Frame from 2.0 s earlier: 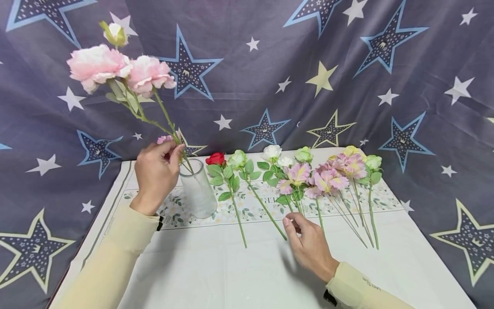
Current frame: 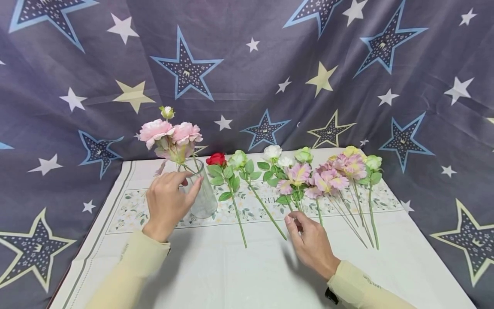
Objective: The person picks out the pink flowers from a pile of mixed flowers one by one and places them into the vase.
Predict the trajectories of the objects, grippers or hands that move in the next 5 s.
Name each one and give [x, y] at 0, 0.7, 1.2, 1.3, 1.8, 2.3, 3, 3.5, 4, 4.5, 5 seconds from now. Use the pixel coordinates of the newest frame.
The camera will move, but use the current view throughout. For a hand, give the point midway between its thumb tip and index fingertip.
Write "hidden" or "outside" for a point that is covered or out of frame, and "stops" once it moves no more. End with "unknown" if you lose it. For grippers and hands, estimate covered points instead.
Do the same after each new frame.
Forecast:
pink and yellow iris flower: [297, 177] [297, 177] [297, 177] [297, 177] [297, 177] [297, 177] [296, 177] [296, 176] [294, 170] [289, 164] [284, 160]
left hand: [192, 177] [209, 192] [222, 204] [224, 207] [229, 214] [232, 218] stops
right hand: [279, 216] [285, 212] [289, 210] [290, 209] [294, 207] [297, 213] [300, 223] [298, 219] [295, 216] [290, 214] [286, 213]

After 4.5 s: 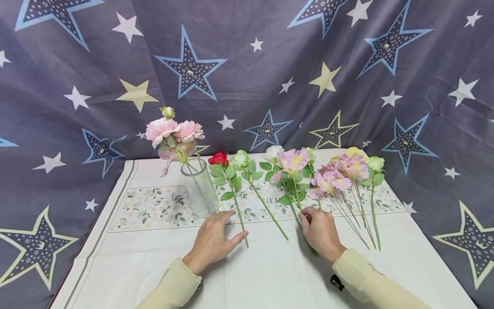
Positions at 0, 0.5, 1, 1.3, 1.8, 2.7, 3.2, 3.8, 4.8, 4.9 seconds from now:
pink and yellow iris flower: [292, 164] [287, 160] [282, 159] [279, 159] [272, 162] [256, 169] [251, 171] [248, 173] [233, 163] [232, 161]
left hand: [235, 221] [237, 220] [238, 220] [241, 220] [248, 220] [259, 214] [260, 211] [258, 212] [241, 200] [239, 199]
right hand: [292, 214] [288, 214] [284, 215] [280, 217] [275, 220] [267, 224] [263, 226] [260, 228] [268, 223] [270, 223]

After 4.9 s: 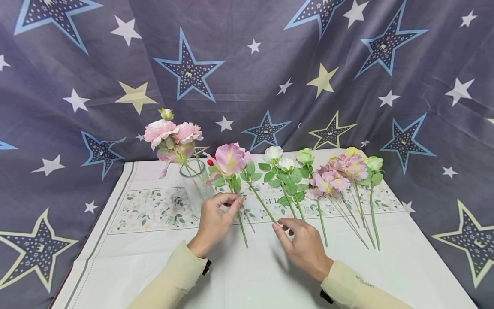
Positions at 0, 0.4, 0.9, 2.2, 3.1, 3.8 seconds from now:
pink and yellow iris flower: [230, 162] [222, 154] [207, 141] [158, 103] [199, 136] [200, 158]
left hand: [237, 200] [228, 191] [216, 178] [180, 145] [191, 167] [186, 181]

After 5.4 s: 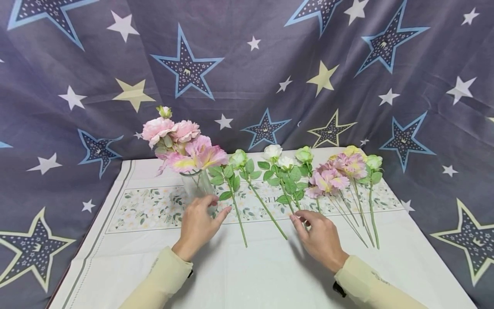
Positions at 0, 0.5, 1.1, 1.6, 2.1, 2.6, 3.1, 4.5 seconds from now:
pink and yellow iris flower: [329, 182] [329, 182] [329, 182] [329, 182] [329, 182] [329, 182] [328, 182] [313, 170]
left hand: [220, 204] [227, 207] [231, 212] [230, 213] [230, 214] [229, 215] [229, 216] [232, 218]
right hand: [286, 215] [292, 214] [302, 210] [315, 207] [330, 204] [340, 216] [346, 225] [320, 212]

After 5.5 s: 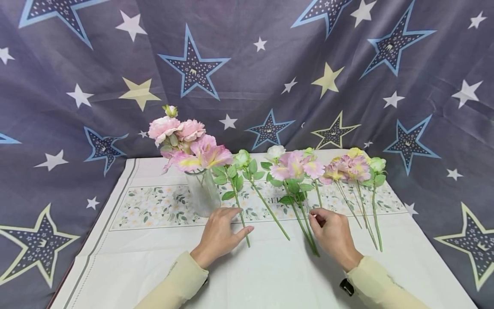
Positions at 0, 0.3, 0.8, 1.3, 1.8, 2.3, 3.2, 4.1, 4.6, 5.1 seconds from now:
pink and yellow iris flower: [296, 169] [290, 170] [280, 172] [272, 173] [264, 176] [261, 181] [258, 186] [239, 184] [222, 179] [204, 164]
left hand: [242, 217] [245, 217] [250, 216] [256, 214] [264, 214] [270, 212] [266, 211] [245, 208] [229, 195] [211, 183]
right hand: [302, 214] [297, 215] [288, 217] [281, 219] [276, 222] [273, 224] [270, 226] [278, 219] [281, 217] [283, 217]

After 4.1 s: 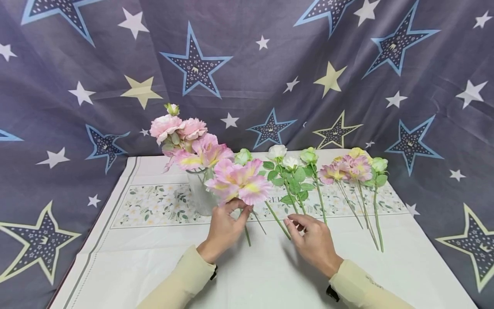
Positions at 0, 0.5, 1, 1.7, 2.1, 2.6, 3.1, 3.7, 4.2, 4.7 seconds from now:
pink and yellow iris flower: [240, 183] [223, 178] [206, 163] [181, 141] [164, 128] [161, 124] [178, 140] [186, 148] [189, 160] [186, 162]
left hand: [246, 207] [230, 194] [213, 182] [192, 166] [179, 154] [175, 147] [185, 157] [189, 165] [189, 179] [196, 185]
right hand: [280, 219] [283, 217] [284, 216] [286, 215] [286, 215] stops

